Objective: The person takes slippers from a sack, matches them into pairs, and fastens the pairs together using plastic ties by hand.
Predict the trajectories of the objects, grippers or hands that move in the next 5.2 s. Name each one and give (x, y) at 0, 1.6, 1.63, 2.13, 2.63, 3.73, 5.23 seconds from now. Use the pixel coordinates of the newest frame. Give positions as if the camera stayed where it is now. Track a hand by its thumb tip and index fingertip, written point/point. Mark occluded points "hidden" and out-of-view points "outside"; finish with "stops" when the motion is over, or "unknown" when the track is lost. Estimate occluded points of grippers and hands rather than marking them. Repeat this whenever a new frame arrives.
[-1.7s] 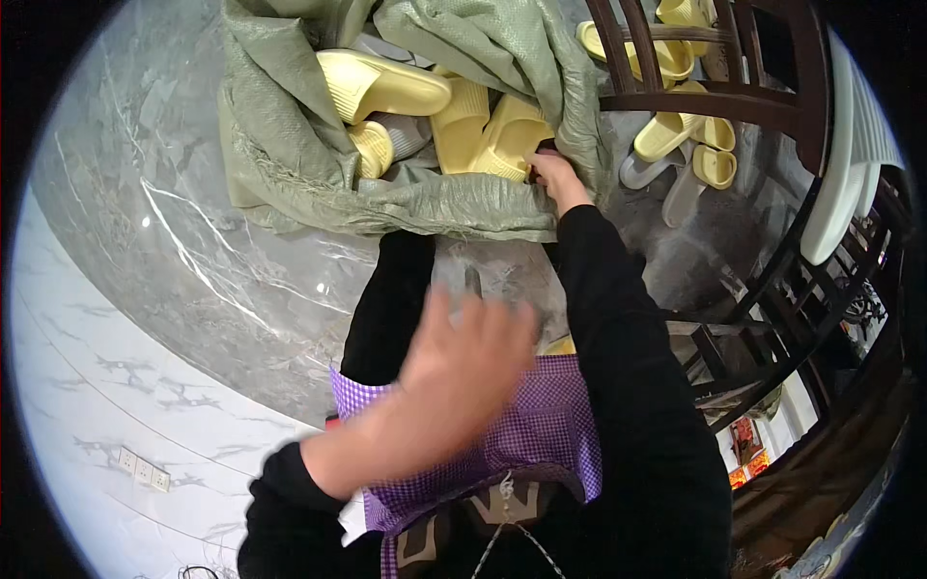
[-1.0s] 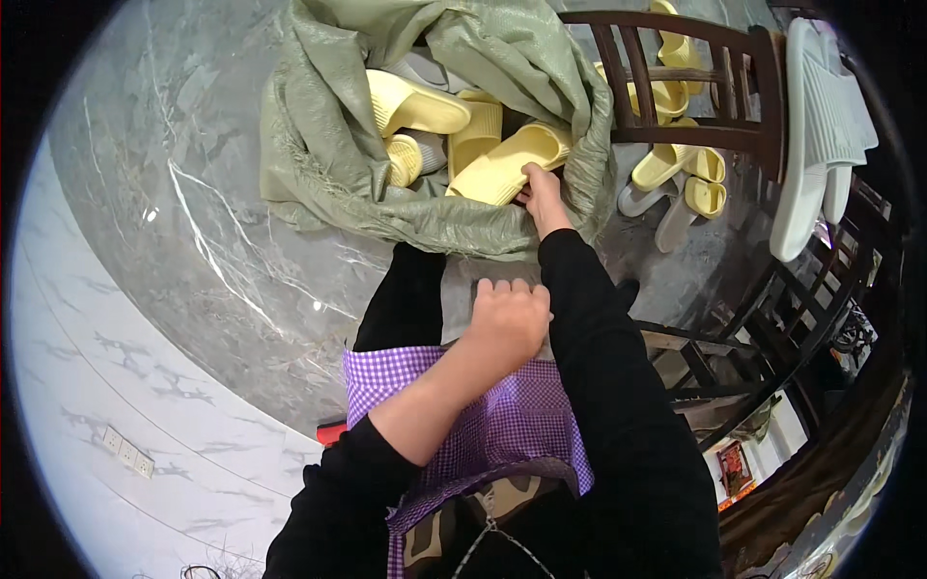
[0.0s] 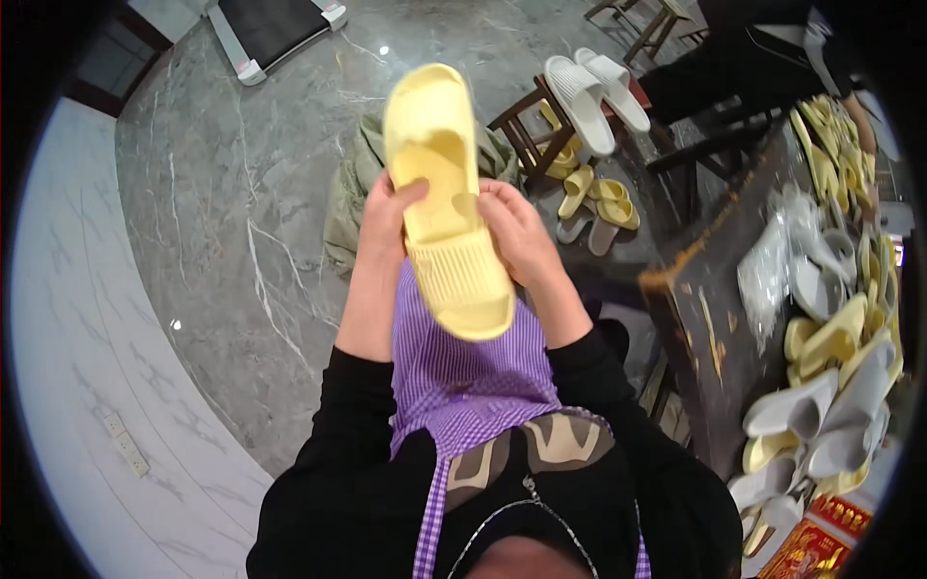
yellow slipper: (456, 246) (720, 399) (722, 400) (732, 396) (716, 403) (763, 459) (738, 391)
yellow slipper: (432, 145) (678, 262) (684, 267) (690, 255) (676, 291) (724, 336) (754, 346)
bag of clear plastic ties: (772, 263) (772, 263) (772, 263) (772, 263) (772, 263) (772, 263) (752, 181)
left hand: (422, 175)/(415, 154) (690, 246)/(726, 266) (691, 252)/(726, 271) (684, 250)/(712, 270) (685, 294)/(698, 297) (700, 345)/(697, 338) (750, 200)/(773, 165)
right hand: (475, 204)/(469, 186) (721, 420)/(739, 422) (723, 420)/(740, 422) (736, 424)/(753, 425) (745, 433)/(756, 429) (794, 443)/(799, 427) (783, 348)/(786, 333)

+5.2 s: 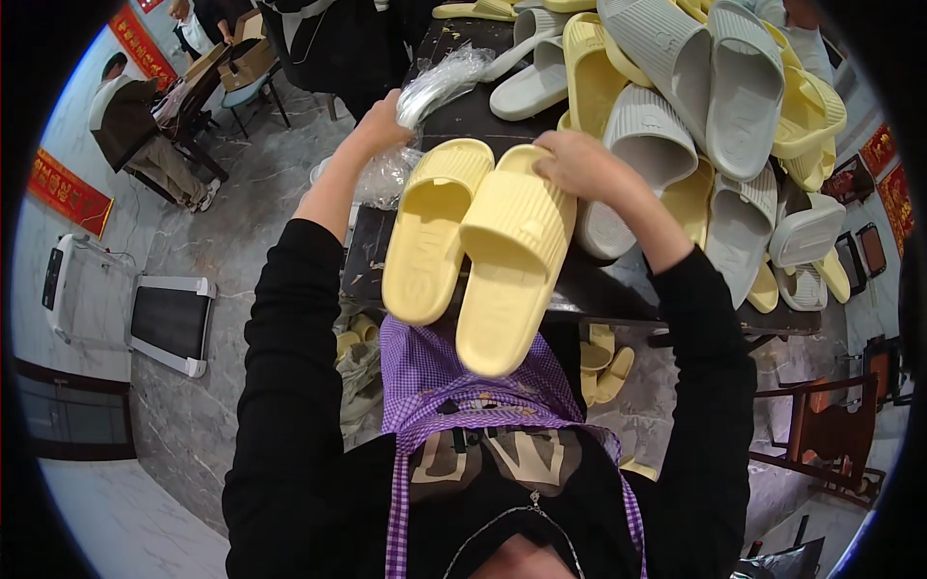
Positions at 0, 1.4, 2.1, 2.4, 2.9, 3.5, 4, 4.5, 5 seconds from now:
yellow slipper: (513, 258) (529, 234) (529, 234) (529, 234) (529, 234) (529, 234) (533, 235) (536, 239) (534, 231)
thin clear plastic tie: hidden outside (584, 105) (534, 169) (521, 221) (541, 237) (542, 177) (525, 162) (509, 146)
left hand: (412, 136)/(400, 94) (419, 135)/(410, 109) (434, 40)/(461, 32) (493, 188)/(513, 204) (481, 286)/(484, 294) (512, 325)/(509, 337) (537, 215)/(533, 218) (537, 189)/(543, 185) (533, 198)/(537, 199)
right hand: (544, 164)/(542, 148) outside (614, 99)/(605, 104) (566, 141)/(564, 148) (562, 156)/(557, 161) (572, 142)/(565, 148) (529, 125)/(541, 127) (494, 143)/(524, 142) (505, 123)/(515, 117)

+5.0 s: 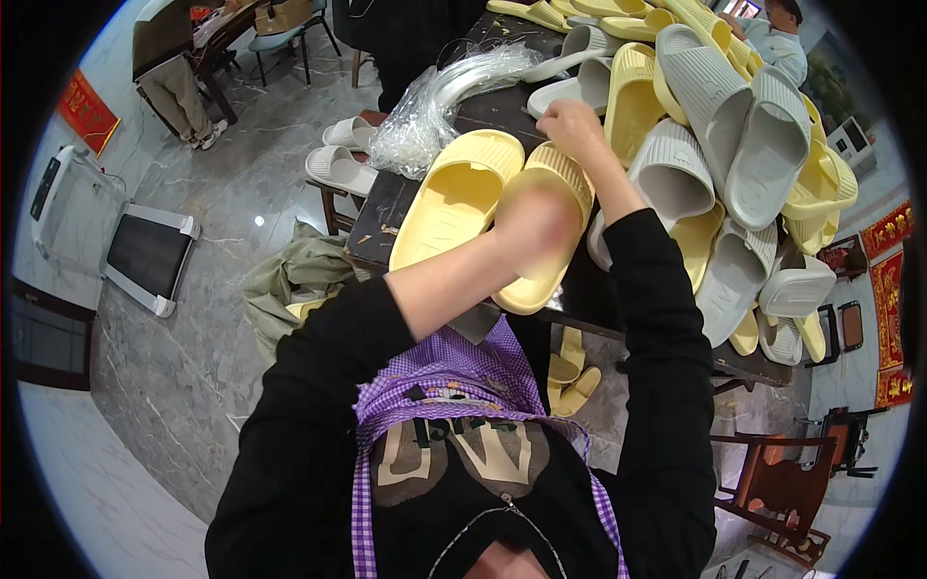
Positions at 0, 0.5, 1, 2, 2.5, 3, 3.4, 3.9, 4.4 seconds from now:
yellow slipper: (547, 232) (541, 229) (530, 262) (519, 263) (524, 268) (517, 262) stops
yellow slipper: (453, 200) (453, 200) (453, 200) (460, 186) (466, 193) (464, 184) (471, 190) (478, 188) (469, 183)
thin clear plastic tie: (540, 146) (529, 126) (489, 177) (510, 145) (519, 149) hidden hidden hidden (523, 152)
left hand: (556, 200)/(560, 202) (487, 178)/(504, 176) (448, 198)/(454, 205) (479, 160)/(490, 156) (486, 159)/(497, 157) (490, 154)/(501, 153) (501, 155)/(512, 153) (499, 149)/(519, 147) (493, 150)/(513, 141)
right hand: (540, 124)/(550, 121) (539, 125)/(543, 126) (523, 146)/(522, 151) (510, 145)/(504, 144) (517, 146)/(511, 150) (518, 146)/(517, 148) stops

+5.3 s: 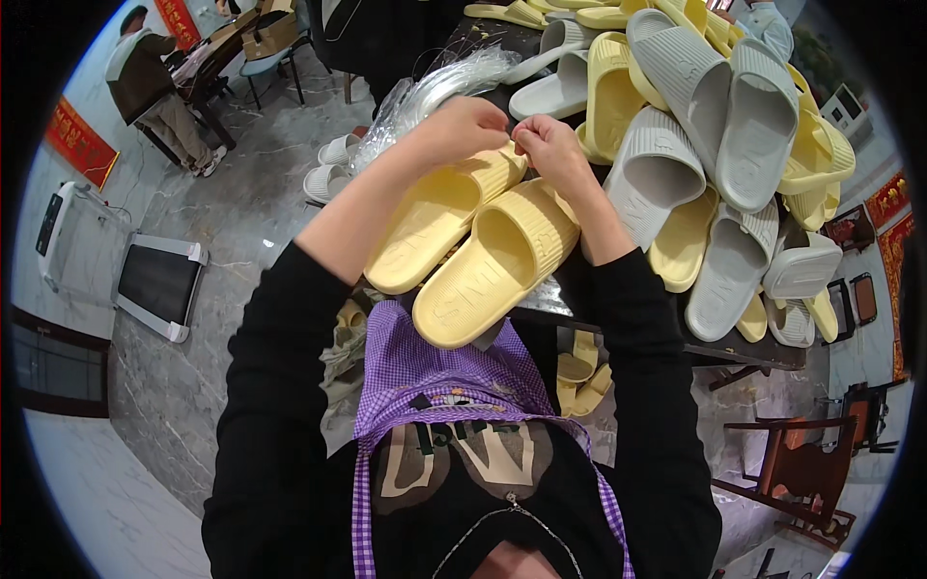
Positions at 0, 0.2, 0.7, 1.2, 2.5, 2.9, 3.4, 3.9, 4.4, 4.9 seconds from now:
yellow slipper: (440, 217) (441, 221) (449, 223) (451, 225) (457, 227) (452, 222) (450, 230) (450, 222) stops
thin clear plastic tie: (511, 136) (516, 142) (527, 144) (528, 148) (529, 149) (528, 147) (534, 163) (533, 159) stops
left hand: (496, 130)/(495, 118) (511, 158)/(511, 154) (518, 154)/(516, 156) (518, 152)/(516, 152) (518, 151)/(517, 142) (524, 148)/(528, 153) (530, 165)/(526, 174) (531, 165)/(528, 174) (528, 168)/(528, 174) (523, 154)/(524, 160)
right hand: (518, 133)/(514, 137) (523, 133)/(519, 137) (538, 152)/(533, 151) (532, 155)/(534, 157) (532, 154)/(534, 155) (532, 151)/(542, 144) (537, 165)/(547, 153) (536, 162)/(542, 153) (534, 162)/(541, 155) (534, 166)/(533, 165)

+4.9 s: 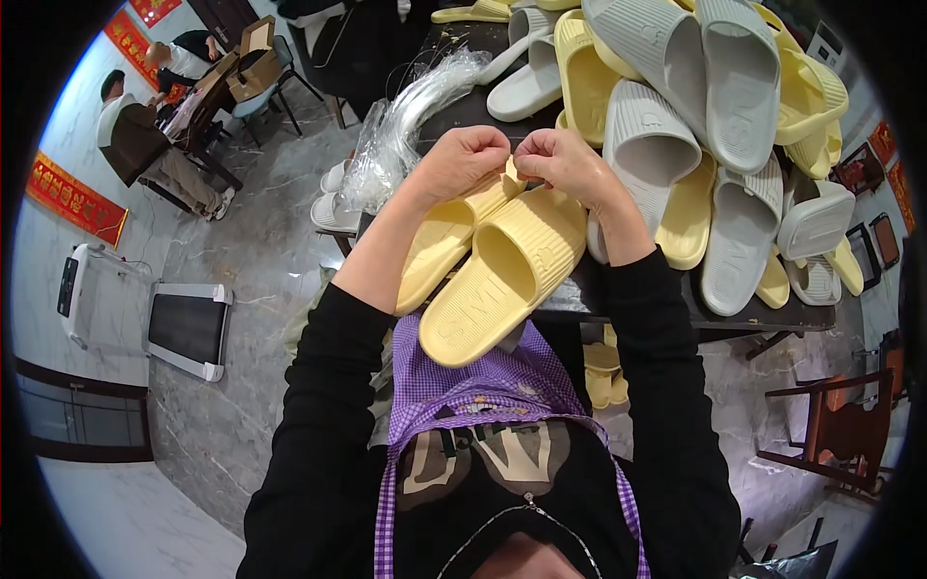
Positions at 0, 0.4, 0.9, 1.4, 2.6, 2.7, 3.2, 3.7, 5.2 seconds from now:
yellow slipper: (504, 275) (504, 278) (504, 277) (502, 279) (502, 280) (502, 280) (503, 283) (500, 276) (527, 247)
left hand: (506, 155)/(508, 161) (505, 159)/(510, 158) (505, 157)/(509, 159) (504, 155)/(506, 153) (505, 158)/(508, 157) (503, 159)/(507, 158) (506, 167)/(509, 168) (481, 143)/(483, 137) (380, 364)/(384, 309)
right hand: (519, 165)/(519, 164) (522, 163)/(520, 165) (520, 161)/(518, 163) (519, 161)/(519, 161) (519, 159)/(518, 160) (519, 159)/(519, 160) (520, 162)/(522, 162) (525, 148)/(527, 148) (537, 303)/(564, 240)

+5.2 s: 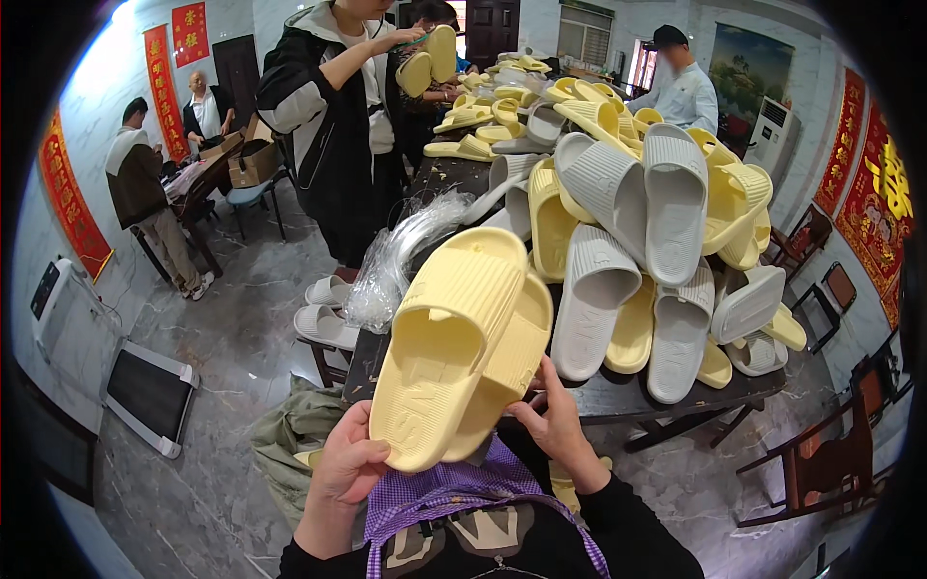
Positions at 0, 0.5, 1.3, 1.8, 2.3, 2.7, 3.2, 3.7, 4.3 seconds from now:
yellow slipper: (504, 362) (577, 300) hidden hidden hidden hidden hidden hidden hidden
yellow slipper: (446, 345) (499, 276) hidden hidden hidden hidden hidden hidden hidden
green woven sack: (297, 449) (297, 449) (297, 449) (297, 449) (297, 449) (297, 449) (297, 449) (329, 458) (333, 467)
left hand: (387, 447)/(389, 405) (441, 394)/(450, 348) (492, 222)/(503, 231) (113, 474)/(244, 578) (156, 539)/(232, 561) (165, 495)/(202, 505) (326, 473)/(323, 473) (351, 495)/(344, 489) (335, 491)/(329, 484)
right hand: (512, 407)/(533, 356) (565, 368)/(560, 345) (711, 162)/(701, 150) (455, 401)/(439, 375) (417, 385)/(401, 368) (387, 362)/(372, 354) (361, 391)/(356, 382) (367, 375)/(386, 366) (368, 375)/(389, 371)

